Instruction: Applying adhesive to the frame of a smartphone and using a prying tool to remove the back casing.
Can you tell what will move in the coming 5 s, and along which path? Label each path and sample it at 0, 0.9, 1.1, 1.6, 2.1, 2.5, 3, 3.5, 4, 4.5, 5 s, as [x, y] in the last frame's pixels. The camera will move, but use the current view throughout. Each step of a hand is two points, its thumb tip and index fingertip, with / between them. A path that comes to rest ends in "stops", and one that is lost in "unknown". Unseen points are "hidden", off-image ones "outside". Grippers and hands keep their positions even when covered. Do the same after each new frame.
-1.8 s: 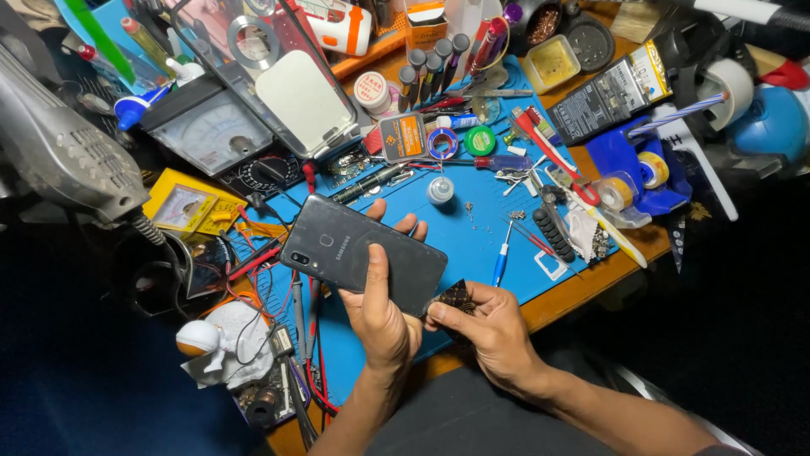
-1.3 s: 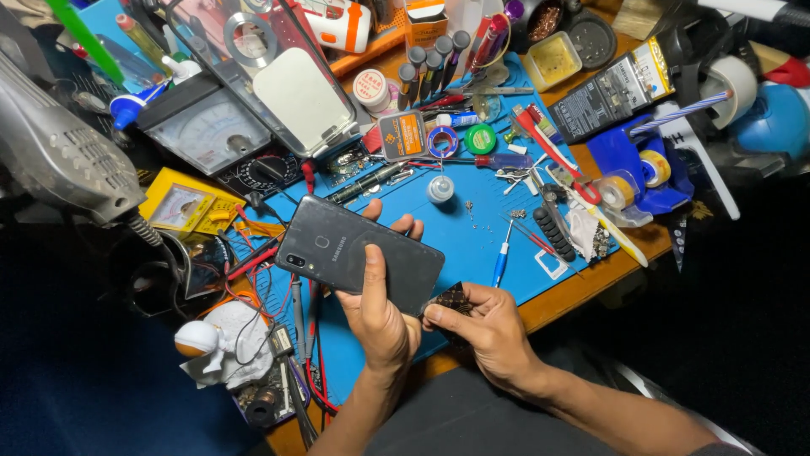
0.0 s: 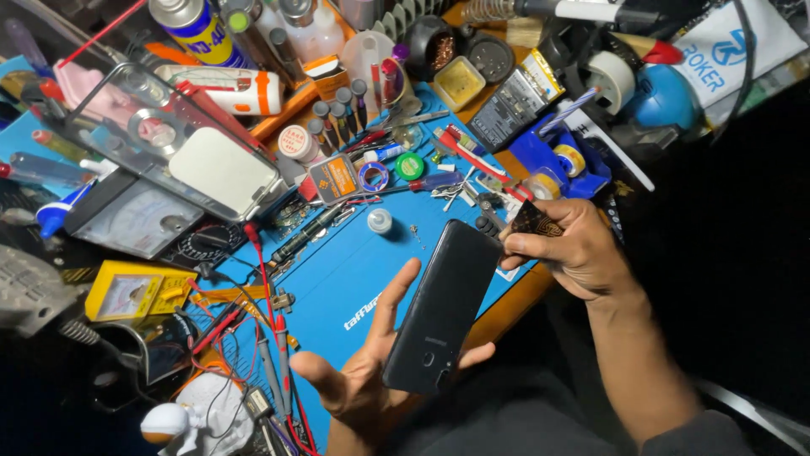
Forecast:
black Samsung smartphone: [442, 308] [442, 301] [375, 302] [317, 284] [347, 275] [374, 272] stops
black and gold prying card: [534, 225] [533, 225] [503, 249] [494, 257] stops
small needle-tip squeeze bottle: [380, 222] [380, 222] [380, 222] [380, 222] [468, 283] [466, 354] [465, 355] [469, 353] [472, 351] stops
left hand: [298, 358]/[416, 262] [402, 297]/[434, 254] [329, 315]/[385, 249] [266, 307]/[309, 239] [286, 297]/[338, 230] [306, 296]/[366, 233] stops
right hand: [508, 243]/[505, 233] [513, 236]/[509, 232] [479, 259]/[485, 231] [391, 258]/[389, 202] [473, 306]/[451, 270] [473, 375]/[441, 343] [467, 376]/[434, 344] [472, 375]/[438, 343] stops

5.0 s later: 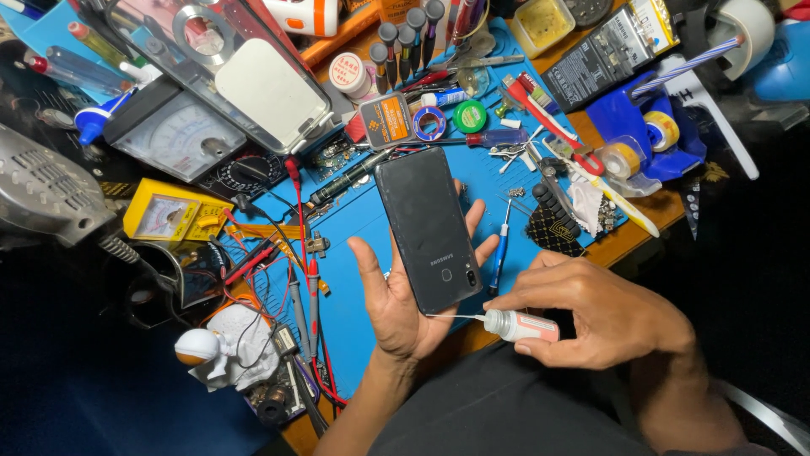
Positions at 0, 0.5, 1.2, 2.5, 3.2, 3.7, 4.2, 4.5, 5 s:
small needle-tip squeeze bottle: [521, 327] [524, 324] [528, 323] [531, 326] [532, 336] [537, 334] [548, 330] [555, 329] [566, 329]
right hand: [515, 349]/[484, 310] [518, 348]/[487, 308] [521, 348]/[490, 306] [521, 352]/[490, 309] [524, 361]/[491, 320] [529, 358]/[495, 319] [543, 352]/[507, 311] [552, 353]/[515, 309] [562, 351]/[529, 308]

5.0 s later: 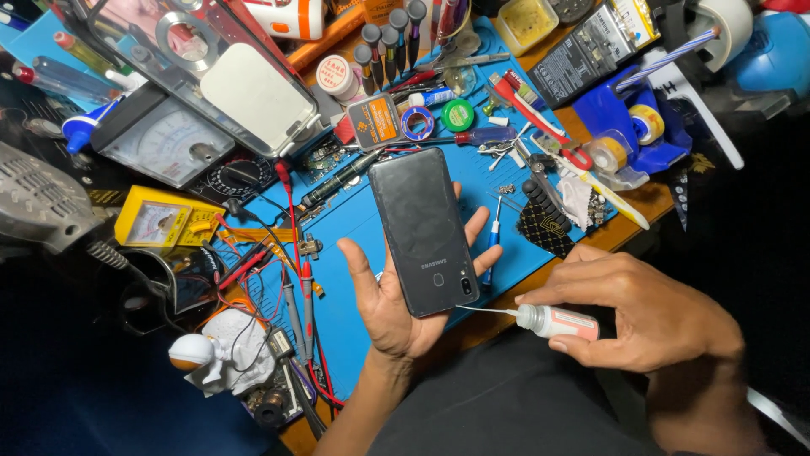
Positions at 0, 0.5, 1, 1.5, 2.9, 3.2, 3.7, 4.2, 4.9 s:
black Samsung smartphone: [424, 233] [424, 232] [426, 233] [433, 236] [446, 245] stops
small needle-tip squeeze bottle: [557, 323] [568, 323] [577, 323] [582, 322] [560, 269] [558, 271] [559, 270] [565, 255] [564, 248]
left hand: [341, 244]/[424, 184] [341, 244]/[424, 184] [344, 244]/[428, 185] [345, 241]/[432, 185] [369, 221]/[449, 195] [370, 221]/[449, 194] [369, 222]/[450, 196] stops
right hand: [554, 345]/[520, 303] [567, 343]/[532, 303] [575, 344]/[536, 300] [578, 343]/[540, 300] [559, 281]/[532, 256] [556, 283]/[531, 258] [555, 281]/[532, 256] [560, 267]/[535, 241] [560, 262]/[534, 234]

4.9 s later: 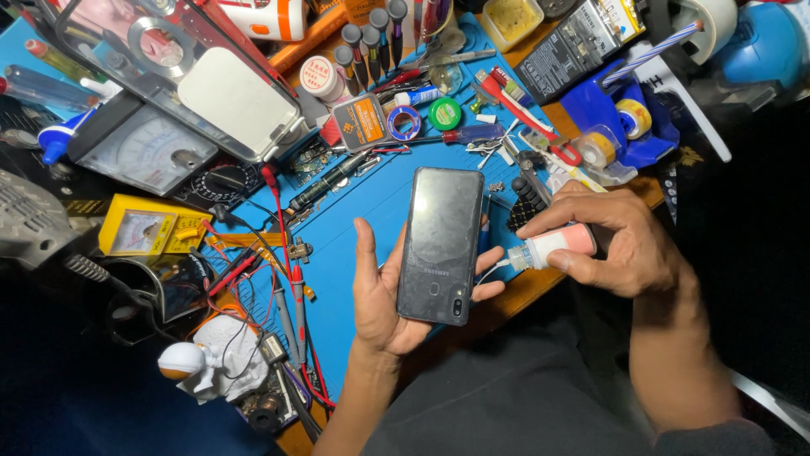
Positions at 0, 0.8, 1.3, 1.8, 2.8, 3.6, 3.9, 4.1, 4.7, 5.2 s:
black Samsung smartphone: [440, 246] [442, 248] [443, 247] [445, 249] [448, 253] [346, 238] [326, 252] [338, 249] [411, 261] [410, 281]
small needle-tip squeeze bottle: [554, 246] [564, 205] [572, 195] [578, 181] [606, 159] [519, 207] [415, 217] [419, 226] stops
left hand: [360, 224]/[445, 194] [361, 226]/[447, 197] [362, 225]/[448, 197] [364, 226]/[451, 197] [365, 228]/[455, 199] [256, 301]/[347, 200] [236, 326]/[314, 222] [249, 318]/[335, 211] [341, 257]/[422, 211] [395, 314]/[394, 244]
right hand: [551, 260]/[524, 233] [558, 215]/[535, 194] [567, 207]/[542, 186] [571, 189]/[547, 169] [592, 167]/[566, 144] [502, 223]/[497, 183] [401, 223]/[400, 190] [389, 217]/[391, 187] [552, 230]/[572, 203] [552, 226]/[559, 196]

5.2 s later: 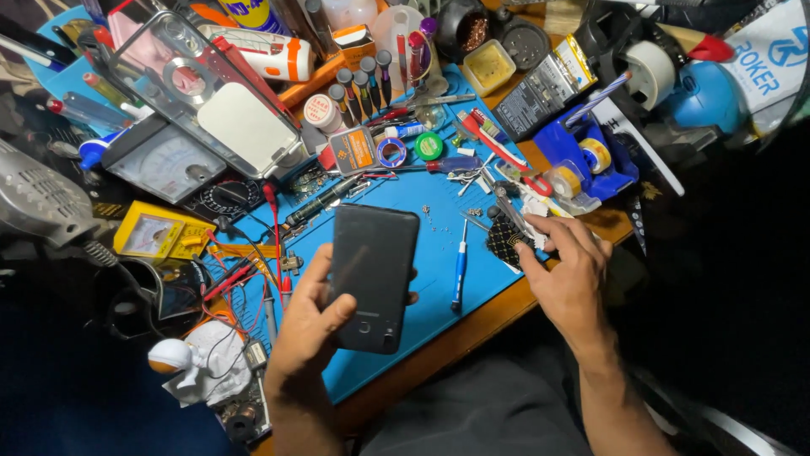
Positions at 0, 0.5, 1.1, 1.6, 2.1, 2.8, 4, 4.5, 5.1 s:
black Samsung smartphone: [373, 279] [365, 310] [375, 311] [377, 289] [386, 291] stops
black and gold prying card: [509, 241] [542, 243] [409, 188] [411, 140] [488, 231] [490, 248] [451, 247] [448, 246] [438, 252]
left hand: [353, 302]/[365, 249] [373, 302]/[367, 295] [396, 306]/[380, 300] [411, 298]/[384, 273] [413, 301]/[383, 262] [421, 306]/[372, 245] [434, 303]/[392, 254] stops
right hand: [520, 247]/[525, 219] [516, 247]/[524, 244] [371, 257]/[413, 153] [385, 202]/[411, 112] [457, 273]/[498, 214] [481, 250]/[477, 233] [442, 251]/[437, 214] [437, 251]/[428, 216] [430, 248]/[420, 225]

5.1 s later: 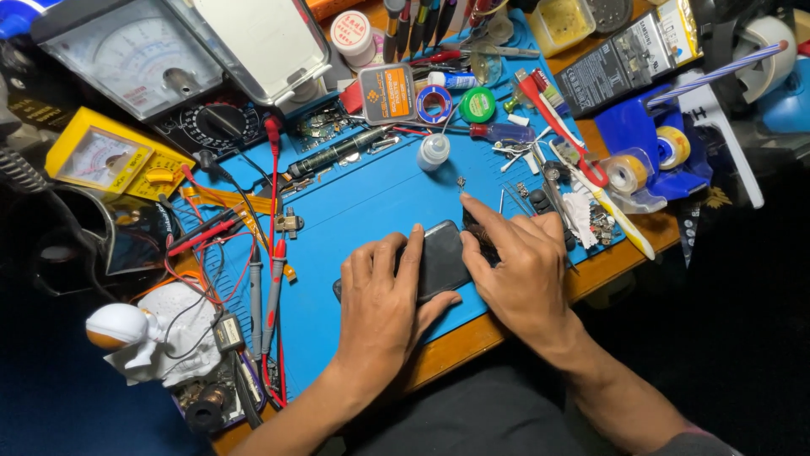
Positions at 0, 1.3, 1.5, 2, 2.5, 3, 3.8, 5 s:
black and gold prying card: [482, 234] [488, 224] [486, 221] [487, 222] [456, 232] [454, 228] stops
left hand: [459, 294]/[418, 229] [460, 295]/[419, 229] [460, 295]/[418, 228] [456, 297]/[407, 238] [455, 309]/[426, 242] [448, 309]/[427, 241] stops
right hand: [467, 228]/[464, 199] [465, 224]/[464, 187] [464, 221]/[463, 182] [466, 225]/[469, 183] [460, 240]/[449, 232] [458, 229]/[447, 226] [459, 223]/[447, 221] [462, 231]/[432, 218]

